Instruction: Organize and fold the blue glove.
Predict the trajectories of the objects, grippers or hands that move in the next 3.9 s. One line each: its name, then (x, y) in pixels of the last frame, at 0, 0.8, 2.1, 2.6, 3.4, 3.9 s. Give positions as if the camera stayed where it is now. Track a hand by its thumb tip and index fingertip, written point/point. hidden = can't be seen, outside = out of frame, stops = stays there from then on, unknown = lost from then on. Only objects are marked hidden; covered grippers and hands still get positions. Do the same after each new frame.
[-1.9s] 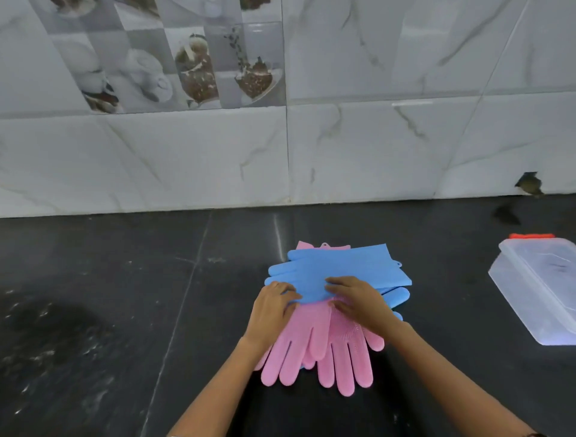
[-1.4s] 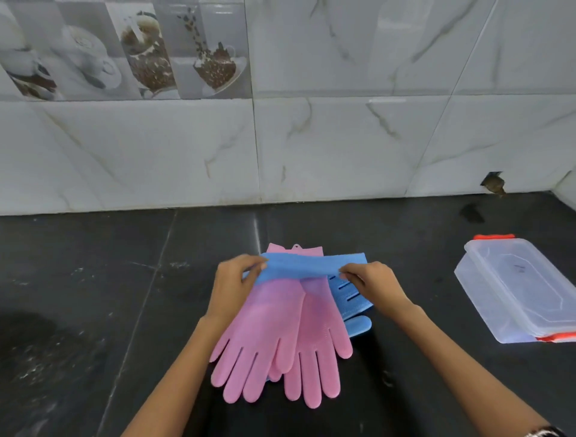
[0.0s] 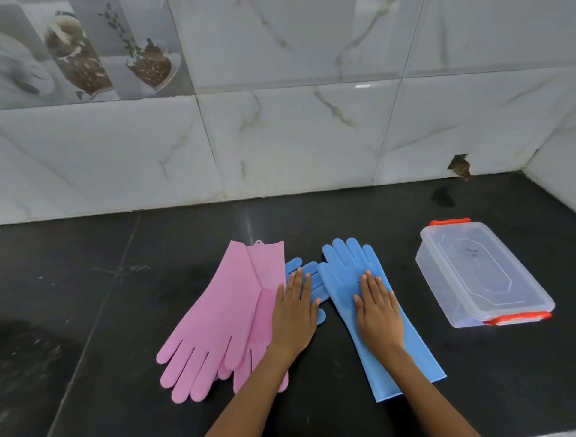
blue rubber glove: (373, 311) (365, 302) stops
pink rubber glove: (216, 317) (213, 308) (151, 321) stops
pink rubber glove: (265, 311) (265, 311) (260, 313) (266, 313) (151, 312) (146, 310)
left hand: (315, 295)/(305, 270) (248, 325)/(234, 308) (197, 318)/(202, 320) (226, 326)/(222, 330) (177, 318)/(161, 299) (179, 313)/(168, 290)
right hand: (358, 296)/(368, 274) (259, 294)/(246, 284) (241, 271)/(232, 267) (241, 278)/(226, 281) (184, 295)/(181, 279) (233, 279)/(226, 270)

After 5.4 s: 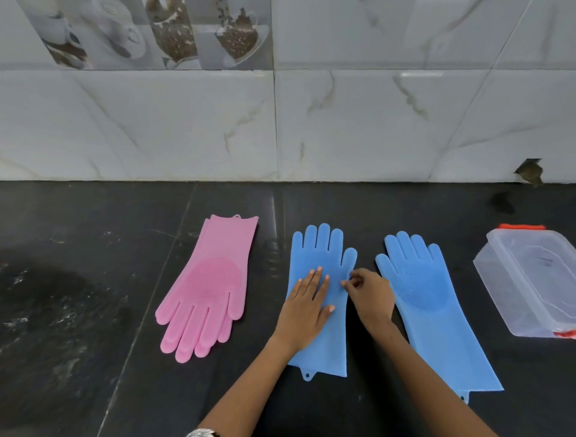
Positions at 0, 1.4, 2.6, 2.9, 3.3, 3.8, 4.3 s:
blue rubber glove: (434, 311) (416, 318) (406, 311) stops
blue rubber glove: (320, 297) (322, 304) (322, 306) stops
left hand: (332, 303)/(326, 272) (342, 312)/(336, 280) (349, 318)/(338, 282) (359, 310)/(344, 276) (361, 312)/(347, 281) (361, 311)/(346, 282) (365, 300)/(353, 273)
right hand: (344, 280)/(349, 277) (386, 294)/(387, 267) (375, 287)/(377, 263) (389, 299)/(390, 277) (384, 307)/(390, 281) (383, 303)/(388, 276) (421, 311)/(426, 294)

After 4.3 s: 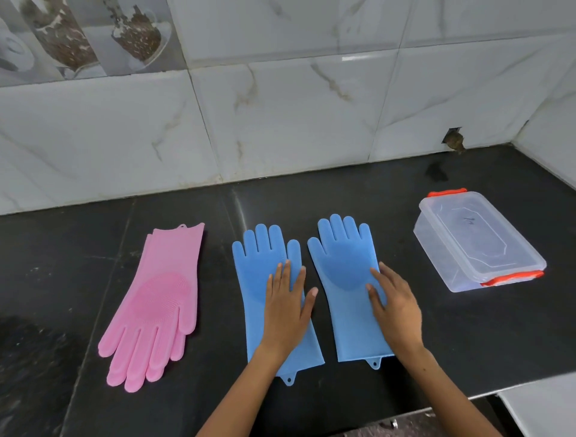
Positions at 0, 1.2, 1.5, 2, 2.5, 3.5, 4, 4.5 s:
blue rubber glove: (353, 288) (336, 281) (278, 293) (280, 299) (276, 299) (269, 298) stops
left hand: (314, 288)/(302, 263) (320, 241)/(319, 246) (245, 272)/(243, 281) (250, 257)/(246, 262) (240, 262)/(237, 267) (252, 315)/(248, 321) (246, 325)/(246, 327) (250, 327)/(245, 326)
right hand: (368, 287)/(372, 270) (341, 303)/(342, 292) (253, 334)/(259, 320) (302, 247)/(307, 247) (292, 250)/(295, 245) (305, 317)/(308, 315) (305, 330)/(307, 325) (306, 330)/(307, 327)

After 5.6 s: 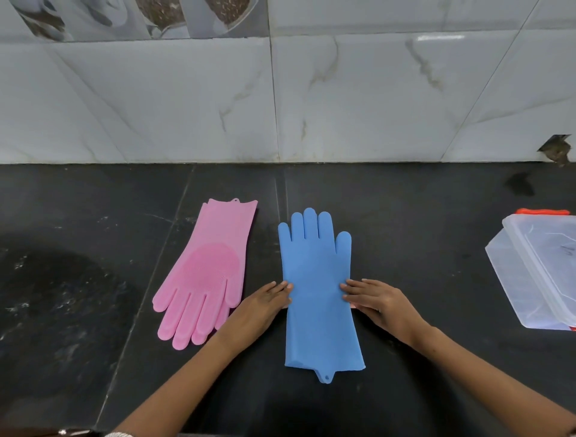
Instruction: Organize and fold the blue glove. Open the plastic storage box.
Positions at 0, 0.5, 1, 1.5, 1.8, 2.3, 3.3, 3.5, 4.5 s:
blue rubber glove: (318, 293) (316, 253) (316, 255) (315, 251) (318, 248) (317, 247) (317, 256) stops
blue rubber glove: (318, 296) (316, 257) (316, 259) (315, 255) (318, 252) (317, 250) (320, 259) stops
clear plastic box with red latches: (536, 276) (536, 276) (536, 276) (536, 276) (536, 276) (536, 276) (542, 273) (505, 288) (476, 289)
clear plastic lid: (549, 261) (549, 261) (549, 261) (549, 261) (549, 261) (549, 261) (552, 261) (501, 271) (470, 273)
left hand: (279, 310)/(290, 295) (285, 270)/(289, 270) (298, 279)/(297, 258) (288, 254)/(286, 244) (316, 257)/(312, 231) (314, 256)/(309, 230) (487, 290)/(493, 263) (506, 285)/(506, 249) (494, 289)/(488, 254)
right hand: (354, 307)/(343, 297) (345, 268)/(344, 270) (334, 271)/(348, 250) (334, 256)/(344, 245) (328, 258)/(327, 241) (326, 252)/(329, 227) (524, 302)/(534, 266) (526, 326)/(507, 294) (558, 290)/(557, 308)

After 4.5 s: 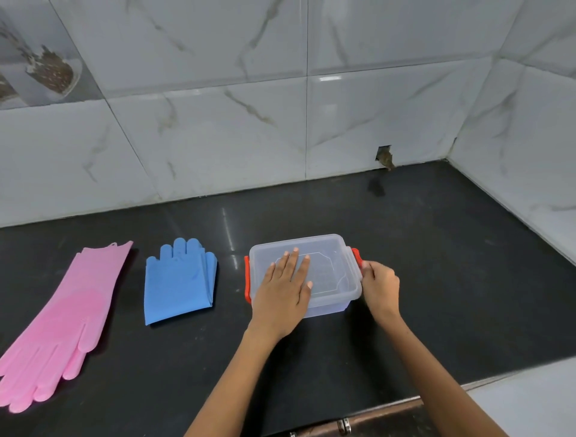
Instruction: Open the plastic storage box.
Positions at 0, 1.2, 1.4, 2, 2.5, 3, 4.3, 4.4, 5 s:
clear plastic lid: (303, 268) (304, 273) (305, 274) (300, 275) (300, 279) (313, 267) (284, 211) (283, 219) (283, 226)
left hand: (309, 277)/(304, 249) (239, 272)/(235, 257) (265, 294)/(234, 249) (276, 323)/(234, 246) (277, 319)/(236, 246) (273, 322)/(240, 247) (213, 194)/(247, 206) (219, 195)/(255, 212) (250, 246)/(240, 233)
right hand: (368, 267)/(365, 282) (307, 257)/(307, 232) (307, 256)/(307, 231) (286, 320)/(268, 255) (282, 318)/(267, 257) (294, 299)/(282, 247) (329, 206)/(327, 202) (324, 213)/(322, 213) (324, 244)/(319, 231)

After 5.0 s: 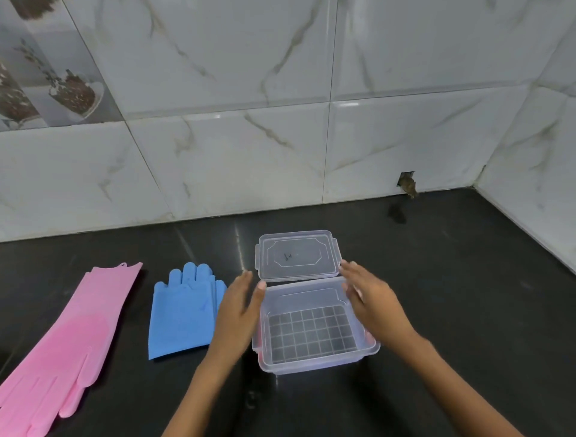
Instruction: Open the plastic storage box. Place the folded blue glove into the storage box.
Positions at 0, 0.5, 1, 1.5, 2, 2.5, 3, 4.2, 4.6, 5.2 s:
blue rubber glove: (184, 312) (184, 312) (184, 312) (184, 312) (184, 306) (211, 327) (222, 332) (296, 278) (352, 283) (352, 282)
blue rubber glove: (188, 314) (188, 314) (188, 314) (188, 314) (188, 308) (214, 324) (225, 330) (299, 277) (356, 282) (354, 282)
clear plastic box with red latches: (314, 327) (332, 313) (350, 298) (345, 304) stops
left hand: (264, 285)/(253, 267) (315, 299)/(294, 268) (333, 282)/(312, 254) (217, 335)/(216, 314) (164, 364)/(167, 348) (252, 356)/(242, 365) (181, 338)/(187, 309) (253, 280)/(248, 245) (323, 291)/(310, 262) (334, 285)/(337, 251)
right hand: (343, 284)/(338, 268) (355, 297)/(360, 270) (367, 282)/(373, 258) (294, 315)/(287, 303) (191, 370)/(181, 353) (270, 340)/(254, 330) (251, 337)/(259, 314) (337, 280)/(337, 251) (387, 285)/(381, 263) (373, 280)/(371, 262)

